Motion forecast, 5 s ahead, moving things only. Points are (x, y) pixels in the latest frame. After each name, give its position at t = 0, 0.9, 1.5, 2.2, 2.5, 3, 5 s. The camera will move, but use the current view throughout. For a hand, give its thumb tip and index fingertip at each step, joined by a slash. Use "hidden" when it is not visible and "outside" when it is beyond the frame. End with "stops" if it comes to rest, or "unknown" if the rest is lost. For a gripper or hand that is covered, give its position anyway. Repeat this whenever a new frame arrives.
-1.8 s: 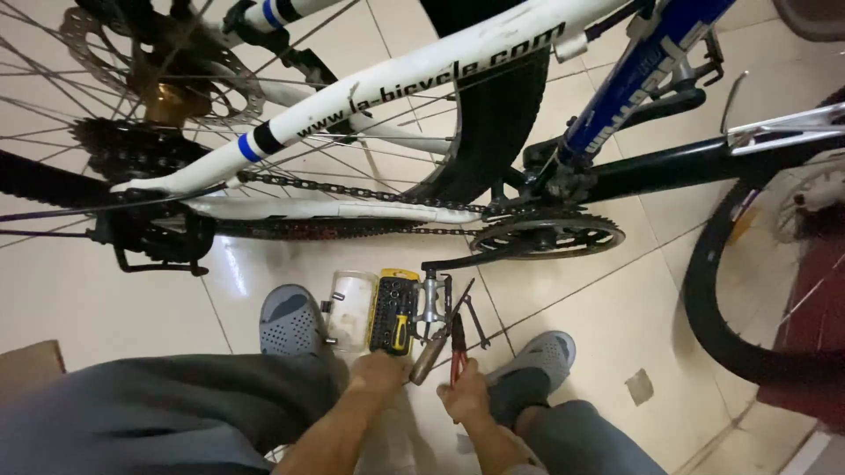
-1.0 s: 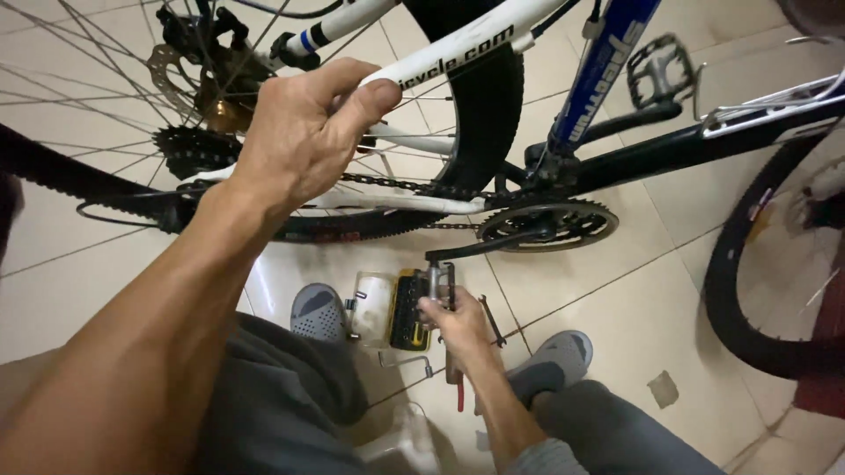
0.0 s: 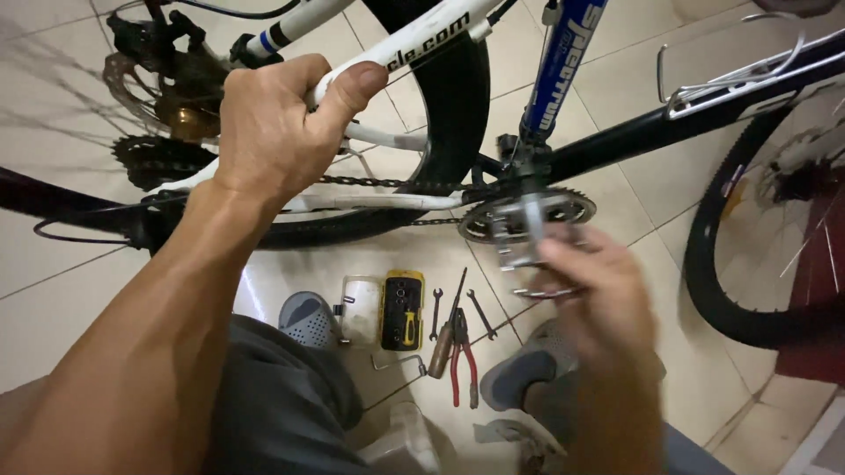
red-handled pliers: (462, 354) (462, 354) (462, 354) (462, 354) (462, 354) (462, 354) (474, 334)
bicycle pedal on crank: (535, 240) (505, 287) (416, 268) (685, 254) (593, 276) (450, 289) (440, 294)
left hand: (375, 69)/(311, 129) (376, 67)/(316, 131) (376, 66)/(315, 128) (377, 71)/(322, 133) (380, 68)/(319, 130) (377, 71)/(317, 132) (377, 75)/(366, 64)
right hand: (547, 248)/(534, 240) (495, 302)/(507, 298) (408, 282)/(404, 259) (682, 265)/(709, 237) (587, 291)/(594, 277) (441, 306)/(450, 288) (461, 353)/(463, 352)

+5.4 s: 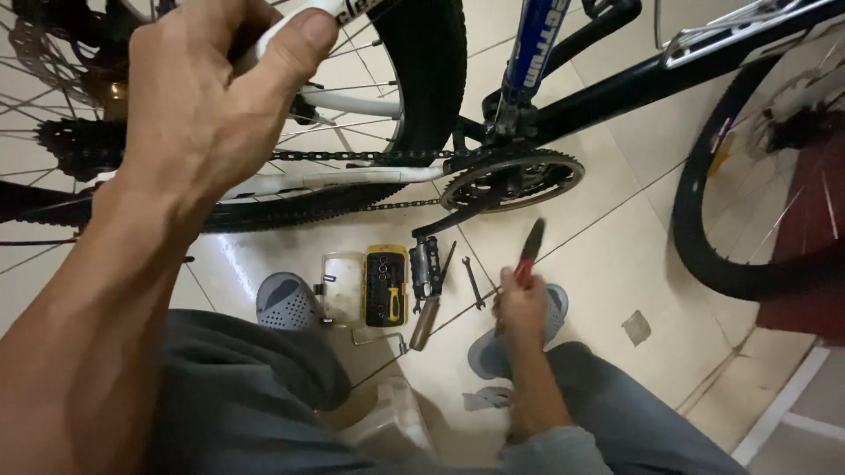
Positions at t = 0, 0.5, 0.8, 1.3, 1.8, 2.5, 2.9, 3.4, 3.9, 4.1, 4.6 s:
red-handled pliers: (526, 267) (634, 233) (609, 258) (670, 254) (617, 242) (521, 313) (545, 291) (703, 265) (703, 263) (735, 267) (605, 325)
L-shaped hex key with socket: (379, 338) (379, 338) (379, 338) (379, 338) hidden hidden (417, 347) (474, 214) (484, 190) (474, 187) (474, 187)
left hand: (324, 20)/(282, 74) (361, 13)/(318, 2) (388, 14)/(342, 9) (386, 305)/(377, 316) (395, 345)/(414, 318) (406, 341)/(400, 348) (409, 347)/(411, 352) (477, 168)/(485, 161) (479, 138)/(487, 137) (481, 133)/(490, 129) (489, 128)/(489, 124)
right hand: (506, 271)/(508, 286) (616, 249)/(632, 249) (615, 280)/(610, 272) (588, 230)/(573, 225) (606, 263)/(595, 260) (492, 325)/(502, 330) (513, 310)/(513, 309) (604, 273)/(585, 256) (578, 264)/(563, 249) (583, 264)/(564, 250) (559, 338)/(555, 338)

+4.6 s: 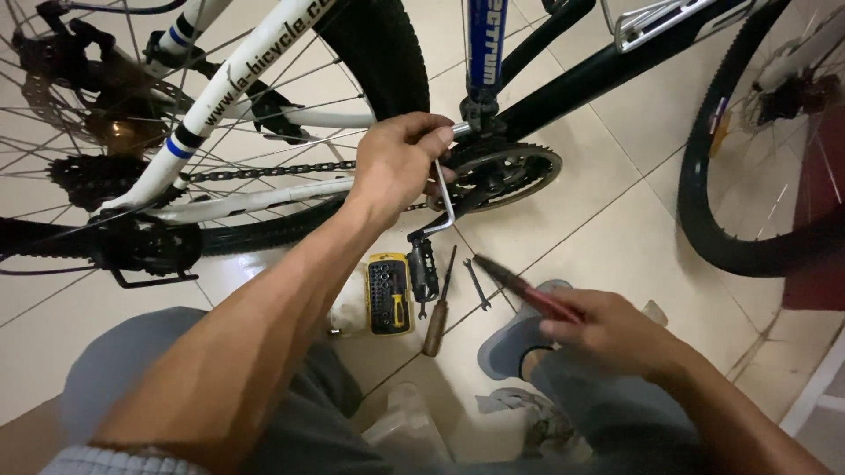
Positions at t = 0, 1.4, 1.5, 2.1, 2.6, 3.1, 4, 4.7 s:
red-handled pliers: (531, 294) (550, 105) (551, 102) (550, 119) (545, 131) (542, 132) stops
L-shaped hex key with socket: (442, 186) (436, 192) (437, 192) (435, 193) (440, 191) (436, 192) (432, 171) (442, 181)
left hand: (447, 129)/(451, 125) (451, 130)/(456, 127) (451, 129)/(455, 127) (446, 132)/(454, 123) (449, 132)/(454, 133) (446, 130)/(451, 133) (445, 121)/(456, 144) (443, 124)/(451, 142)
right hand: (543, 325)/(541, 327) (587, 144)/(580, 108) (589, 140)/(580, 102) (563, 163)/(590, 130) (568, 169)/(571, 131) (564, 168)/(569, 139) (556, 159)/(563, 138) (550, 162)/(558, 141)

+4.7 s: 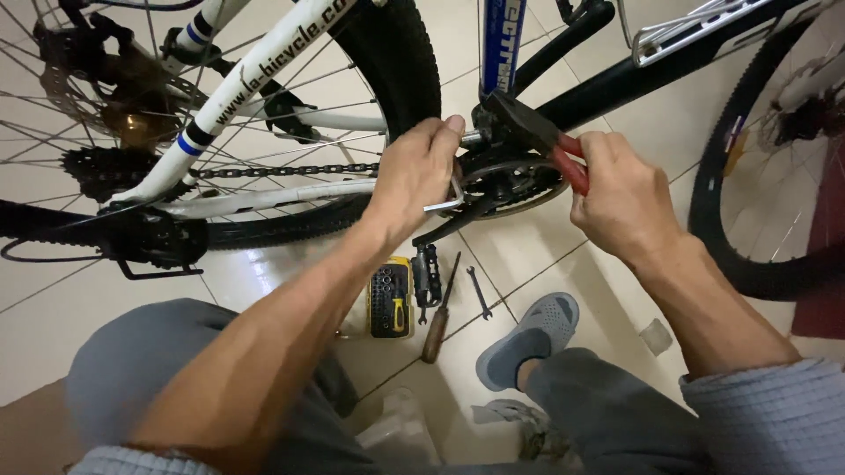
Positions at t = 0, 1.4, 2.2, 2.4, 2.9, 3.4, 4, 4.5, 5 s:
L-shaped hex key with socket: (456, 187) (446, 150) (441, 135) (469, 144) (478, 192) (454, 152) (466, 139) stops
left hand: (460, 130)/(466, 147) (462, 144)/(466, 148) (446, 149)/(447, 173) (467, 153)/(462, 195) (455, 181)/(458, 184) (453, 161)/(455, 141) (462, 144)/(468, 128) (466, 136)/(461, 132) (467, 136)/(461, 138)
right hand: (565, 172)/(574, 151) (564, 170)/(571, 151) (568, 171)/(573, 155) (568, 171)/(573, 154) (572, 163)/(579, 150) (571, 165)/(577, 152) (574, 171)/(575, 153) (573, 176)/(568, 152) (582, 184)/(572, 160)

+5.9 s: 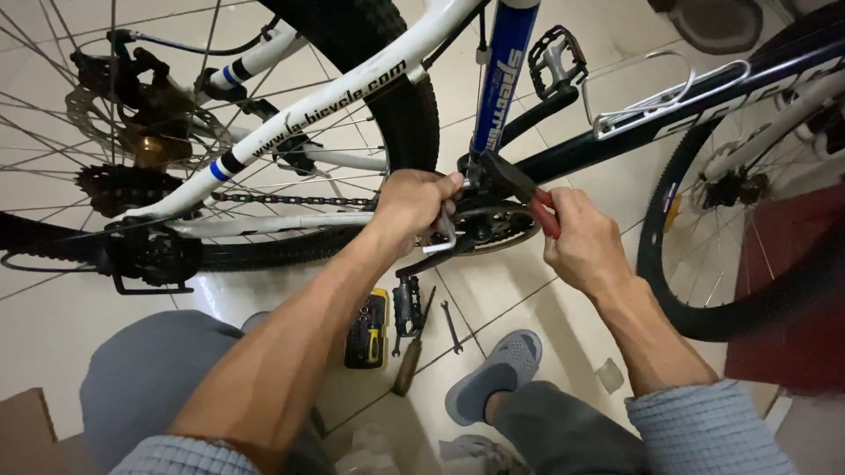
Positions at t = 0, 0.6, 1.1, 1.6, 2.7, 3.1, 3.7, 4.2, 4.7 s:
red-handled pliers: (533, 198) (535, 199) (534, 199) (531, 198) (522, 185) (530, 192) (541, 205) (456, 291) (432, 349)
left hand: (460, 179)/(458, 196) (452, 174)/(456, 196) (463, 183)/(461, 180) (464, 182)/(461, 183) (464, 184)/(461, 182) (462, 192)/(465, 185) (467, 182)/(458, 184) (414, 290)/(403, 287) (359, 388)/(361, 382)
right hand: (541, 219)/(544, 205) (542, 221)/(543, 204) (540, 218)/(542, 205) (534, 214)/(539, 208) (544, 197)/(550, 181) (545, 200)/(551, 185) (561, 215)/(574, 193) (474, 308)/(481, 303) (439, 368)/(435, 357)

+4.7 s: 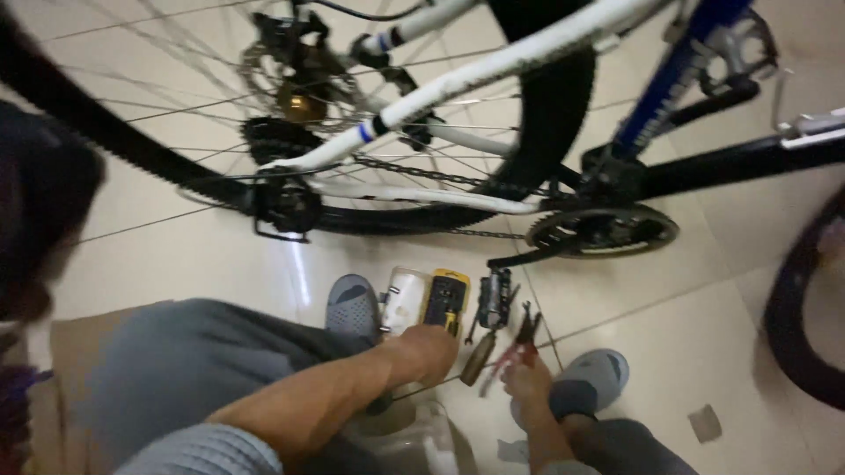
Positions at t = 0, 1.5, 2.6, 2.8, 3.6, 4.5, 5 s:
red-handled pliers: (518, 348) (491, 351) stops
bicycle pedal on crank: (494, 298) (497, 296) (532, 267) (658, 261) (562, 305) (772, 302) (575, 308)
left hand: (435, 369)/(436, 363) (468, 85)/(420, 128) (472, 86)/(413, 127) (471, 88)/(421, 129) (473, 84)/(423, 129) (469, 86)/(429, 129) (467, 91)/(418, 139)
right hand: (512, 369)/(509, 357) (478, 309)/(498, 301) (533, 272)/(527, 268) (681, 275)/(681, 264) (548, 320)/(561, 312) (752, 313)/(801, 306) (567, 320)/(572, 325)

